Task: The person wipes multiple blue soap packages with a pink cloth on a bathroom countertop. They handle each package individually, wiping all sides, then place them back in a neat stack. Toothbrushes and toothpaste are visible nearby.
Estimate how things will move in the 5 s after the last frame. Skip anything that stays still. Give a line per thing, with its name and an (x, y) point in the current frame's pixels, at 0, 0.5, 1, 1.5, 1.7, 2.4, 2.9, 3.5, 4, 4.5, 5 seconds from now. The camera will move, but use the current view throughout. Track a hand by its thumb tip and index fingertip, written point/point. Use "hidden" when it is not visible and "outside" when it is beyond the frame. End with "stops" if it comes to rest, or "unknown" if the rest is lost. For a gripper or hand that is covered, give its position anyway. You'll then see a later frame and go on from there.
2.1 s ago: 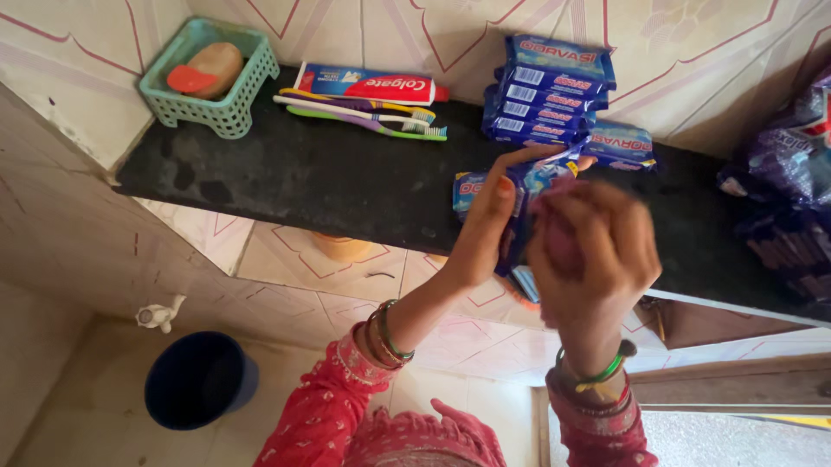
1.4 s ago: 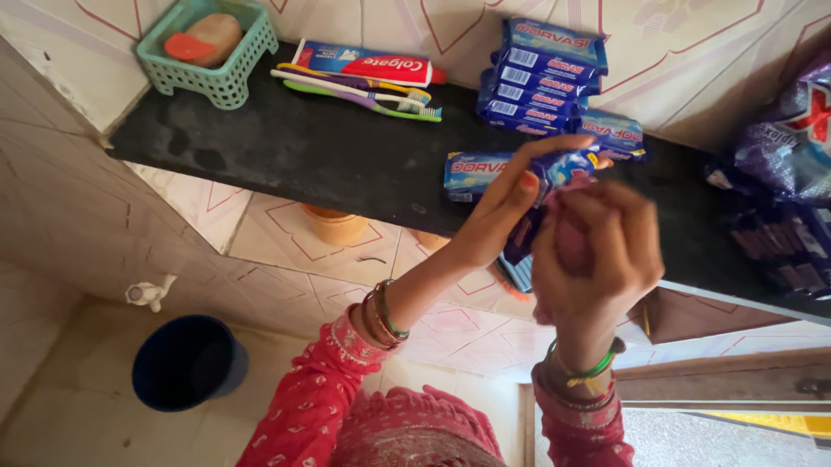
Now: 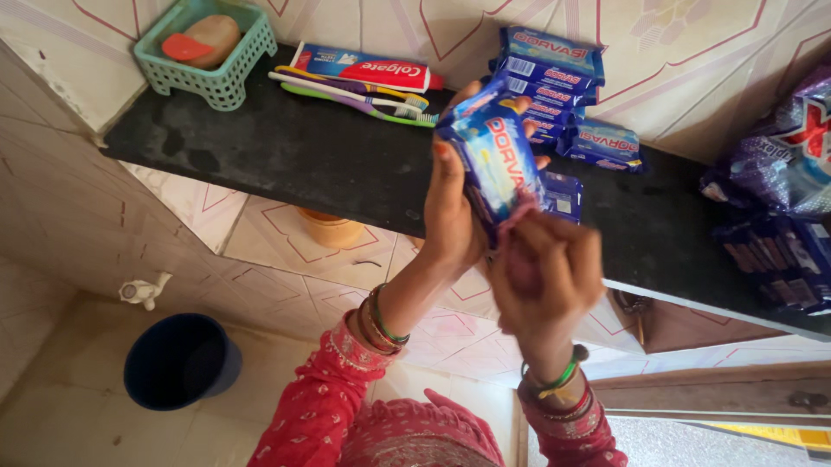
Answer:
pink cloth: (522, 253) (534, 250) (591, 284) (697, 279) (719, 277) (759, 253) (712, 235) (720, 234) (700, 251) (698, 250) (715, 248)
blue soap package: (496, 162) (494, 160) (561, 148) (644, 152) (651, 152) (627, 144) (641, 135) (639, 128) (635, 128) (637, 125) (629, 124)
left hand: (436, 147)/(474, 86) (434, 147)/(463, 90) (577, 124)/(558, 60) (673, 132)/(656, 90) (677, 134)/(662, 98) (663, 140)/(619, 120) (679, 139)/(660, 116) (631, 135)/(622, 136) (626, 129)/(627, 111) (642, 150)/(654, 118) (487, 212)/(493, 119)
right hand: (506, 239)/(522, 221) (521, 228)/(539, 207) (579, 252)/(601, 235) (697, 243)/(722, 231) (722, 241)/(746, 227) (744, 192)/(726, 162) (697, 174)/(667, 141) (707, 175)/(678, 142) (681, 197)/(687, 161) (666, 185)/(670, 176) (692, 181)/(699, 163)

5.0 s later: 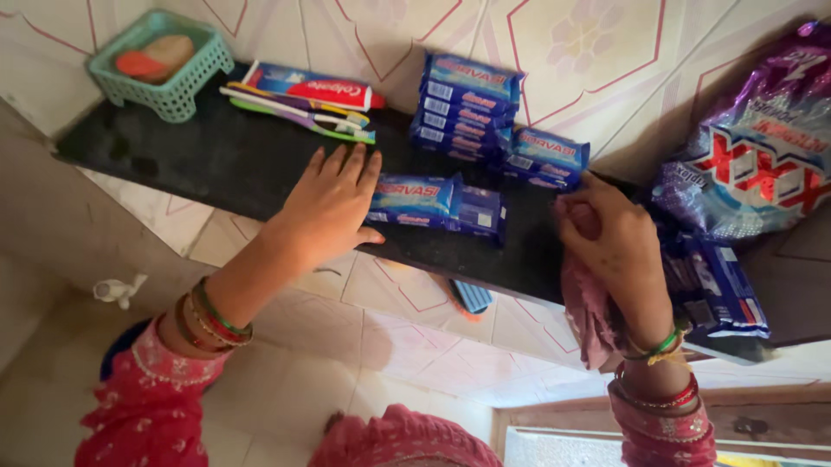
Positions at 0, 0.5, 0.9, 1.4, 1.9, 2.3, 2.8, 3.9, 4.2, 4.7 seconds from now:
pink cloth: (584, 279) (581, 278) (579, 279) (415, 248) (389, 254) (376, 260) (348, 255) (331, 255) (343, 250) (328, 250)
blue soap package: (412, 201) (419, 205) (433, 179) (466, 190) (429, 200) (392, 215) (360, 223) (386, 195) (390, 207) (397, 196)
left hand: (379, 238)/(378, 150) (410, 240)/(426, 173) (431, 209)/(433, 157) (410, 195)/(463, 183) (363, 202)/(419, 188) (340, 223)/(384, 194) (281, 233)/(345, 190) (277, 201)/(362, 174) (307, 207)/(374, 178) (320, 193)/(377, 172)
right hand: (562, 213)/(570, 195) (559, 214)/(573, 199) (554, 223)/(566, 205) (414, 243)/(408, 232) (383, 245)/(374, 229) (373, 240)/(370, 217) (352, 227)/(357, 212) (327, 236)/(326, 227) (338, 230)/(339, 212) (319, 225)/(324, 207)

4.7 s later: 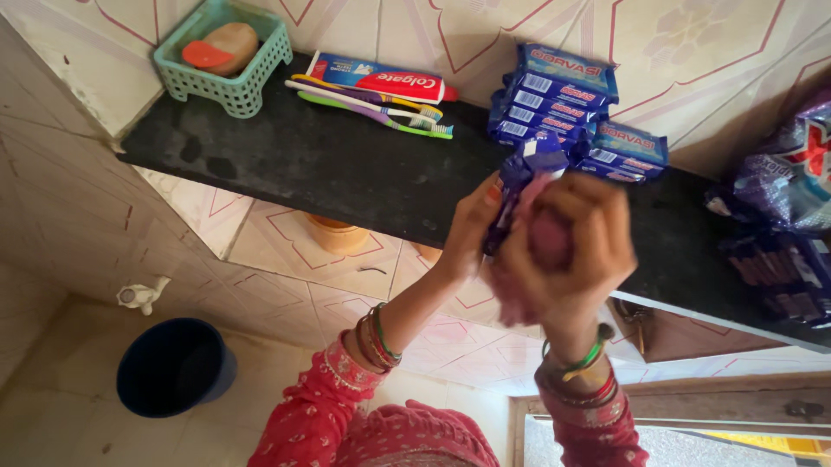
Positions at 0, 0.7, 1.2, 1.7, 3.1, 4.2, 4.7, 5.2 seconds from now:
pink cloth: (539, 244) (513, 280) (513, 293) (507, 296) (492, 263) (523, 248) (542, 201) (633, 212)
blue soap package: (522, 188) (506, 174) (500, 178) (495, 183) (484, 185) (493, 176) (499, 156) (465, 149)
left hand: (490, 185)/(528, 164) (458, 169)/(512, 150) (452, 170)/(533, 157) (467, 180)/(488, 143) (445, 202)/(491, 149) (488, 161)/(494, 126) (507, 162)/(517, 144) (457, 139)/(471, 111)
right hand: (520, 218)/(543, 200) (498, 259)/(513, 236) (501, 270)/(514, 251) (493, 271)/(508, 253) (477, 236)/(484, 210) (524, 210)/(541, 184) (521, 178)/(548, 159) (599, 220)/(671, 205)

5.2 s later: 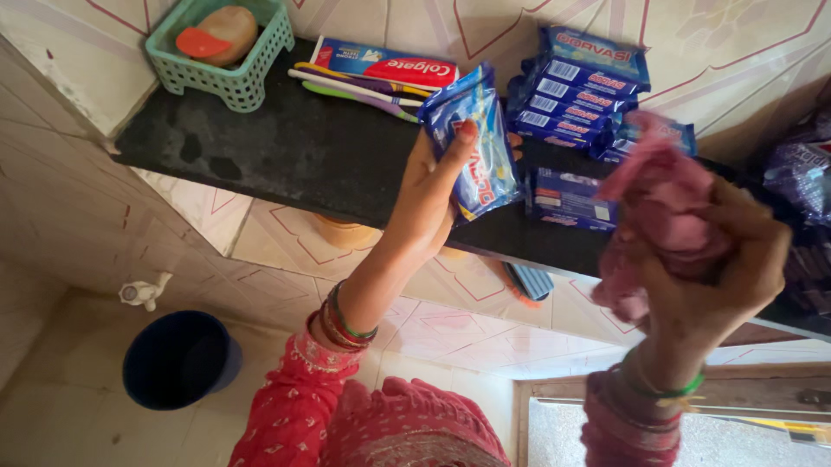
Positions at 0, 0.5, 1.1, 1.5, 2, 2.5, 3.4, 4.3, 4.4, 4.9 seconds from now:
pink cloth: (656, 214) (599, 256) (540, 256) (635, 215) (556, 188) (571, 151) (605, 155) (547, 224) (586, 186) (531, 172)
blue soap package: (473, 145) (478, 172) (495, 178) (498, 168) (512, 193) (516, 180) (522, 197) (490, 172) (478, 170) (484, 182)
left hand: (466, 136)/(478, 104) (471, 161)/(482, 131) (507, 238)/(493, 154) (502, 177)/(494, 128) (498, 155)/(527, 122) (500, 152)/(525, 135) (494, 167)/(529, 177) (440, 140)/(508, 137) (428, 140)/(499, 127) (436, 157)/(469, 141)
right hand: (618, 223)/(699, 208) (604, 250)/(638, 198) (582, 255)/(574, 219) (699, 225)/(701, 231) (509, 251)/(539, 207) (565, 189)/(570, 145) (591, 198)/(594, 157) (529, 261)/(524, 255) (585, 220)/(573, 204) (547, 118)/(531, 96)

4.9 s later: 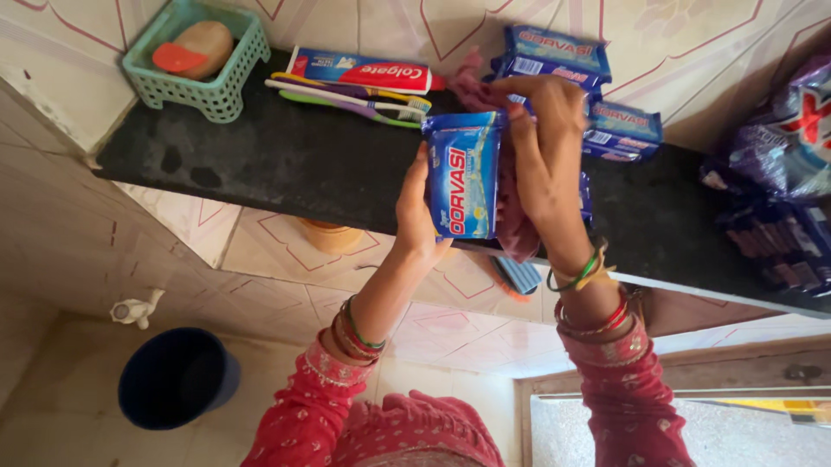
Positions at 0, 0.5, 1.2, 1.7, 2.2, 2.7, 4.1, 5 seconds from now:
pink cloth: (504, 162) (500, 124) (497, 163) (500, 165) (500, 164) (491, 163) (542, 117) (474, 133)
blue soap package: (464, 176) (465, 198) (673, 109) (665, 115) (636, 111) (630, 103) stops
blue soap package: (583, 201) (583, 201) (583, 201) (583, 201) (583, 201) (573, 184) (505, 167) (433, 133)
left hand: (417, 155)/(449, 138) (416, 164)/(471, 157) (445, 150)/(465, 164) (455, 152)/(468, 166) (456, 155)/(468, 168) (450, 154)/(464, 166) (501, 175)/(495, 172) (423, 139)/(446, 127)
right hand: (514, 109)/(498, 89) (468, 216)/(516, 156) (679, 116)/(707, 94) (687, 125)/(712, 99) (644, 126)/(662, 116) (556, 216)/(568, 163) (548, 131)/(581, 121) (436, 172)/(428, 140)

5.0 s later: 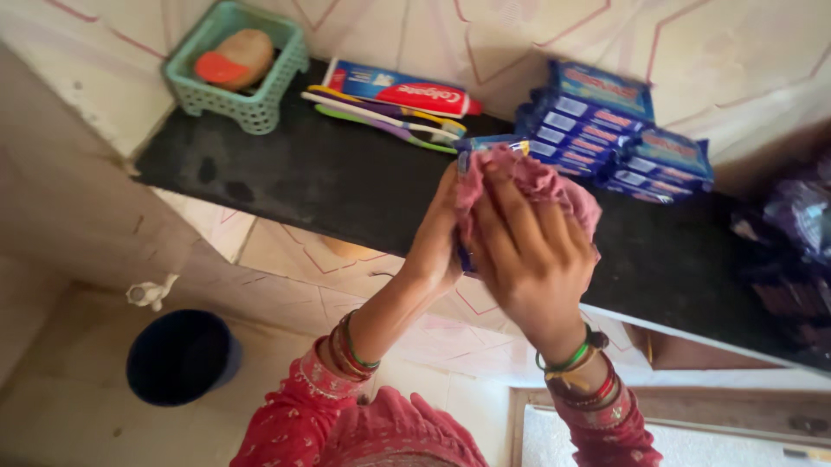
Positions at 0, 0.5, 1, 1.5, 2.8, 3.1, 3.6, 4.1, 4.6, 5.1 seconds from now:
pink cloth: (526, 195) (485, 200) (523, 196) (554, 181) (542, 247) (544, 250) (548, 257) (544, 253) (539, 228) (536, 217)
blue soap package: (487, 195) (467, 202) (499, 183) (512, 208) (482, 184) (481, 179) (484, 186) (498, 194) (502, 211) (502, 206)
left hand: (466, 181)/(489, 170) (436, 168)/(490, 153) (461, 157)/(508, 146) (490, 181)/(531, 155) (414, 144)/(488, 130) (414, 146)/(490, 135) (425, 151)/(490, 140) (497, 173)/(501, 155) (489, 168)/(505, 147) (470, 157)/(493, 151)
right hand: (479, 226)/(477, 196) (480, 229)/(471, 204) (505, 221)/(499, 191) (540, 217)/(543, 174) (501, 266)/(508, 245) (505, 268)/(502, 243) (506, 274)/(506, 252) (535, 273)/(529, 242) (548, 242)/(528, 207) (546, 229)/(523, 197)

